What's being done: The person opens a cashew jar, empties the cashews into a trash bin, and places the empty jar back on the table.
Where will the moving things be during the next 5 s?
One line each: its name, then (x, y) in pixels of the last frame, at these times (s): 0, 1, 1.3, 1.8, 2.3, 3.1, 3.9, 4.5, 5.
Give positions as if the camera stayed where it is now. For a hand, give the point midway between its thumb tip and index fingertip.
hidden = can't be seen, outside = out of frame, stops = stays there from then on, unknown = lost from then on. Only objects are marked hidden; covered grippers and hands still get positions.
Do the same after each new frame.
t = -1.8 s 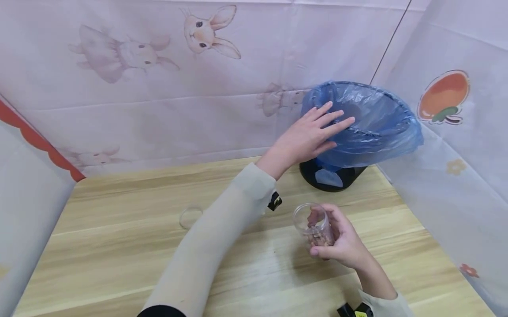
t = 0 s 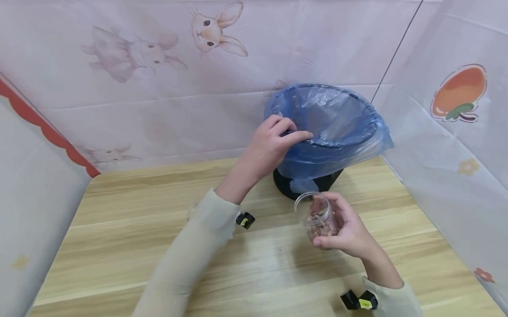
black trash bin with blue liner: (321, 141) (326, 138) (309, 139) (301, 140) (301, 140) (299, 139) (296, 139) (295, 139) (292, 140)
clear plastic cashew jar: (317, 217) (346, 204) (343, 200) (351, 179) (351, 181) (349, 179) (372, 137) (356, 95) (346, 99)
left hand: (299, 135) (297, 137) (279, 140) (273, 149) (277, 148) (272, 142) stops
right hand: (310, 219) (339, 206) (337, 201) (342, 178) (342, 181) (341, 177) (362, 135) (350, 100) (339, 103)

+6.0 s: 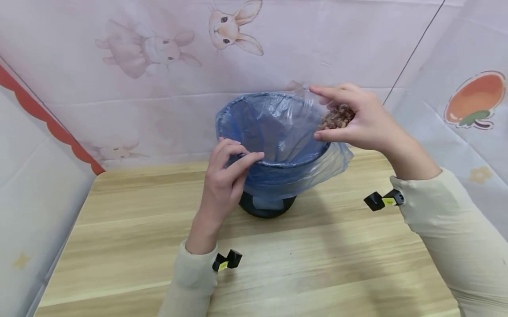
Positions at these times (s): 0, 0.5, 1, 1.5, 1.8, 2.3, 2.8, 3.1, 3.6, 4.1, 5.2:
clear plastic cashew jar: (324, 111) (322, 113) (312, 113) (310, 114) (309, 115) (308, 114) (309, 115) (309, 115) (309, 115) stops
right hand: (310, 115) (307, 116) (301, 115) (299, 116) (299, 118) (299, 117) (299, 117) (300, 118) (301, 118) (300, 117) (302, 113)

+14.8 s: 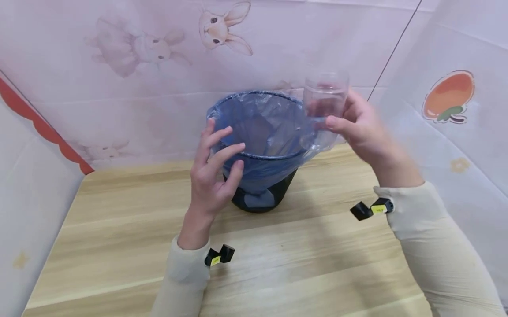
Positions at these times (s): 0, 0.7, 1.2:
clear plastic cashew jar: (324, 110) (354, 171) (320, 202)
left hand: (239, 155) (236, 170) (220, 190)
right hand: (315, 105) (352, 164) (318, 199)

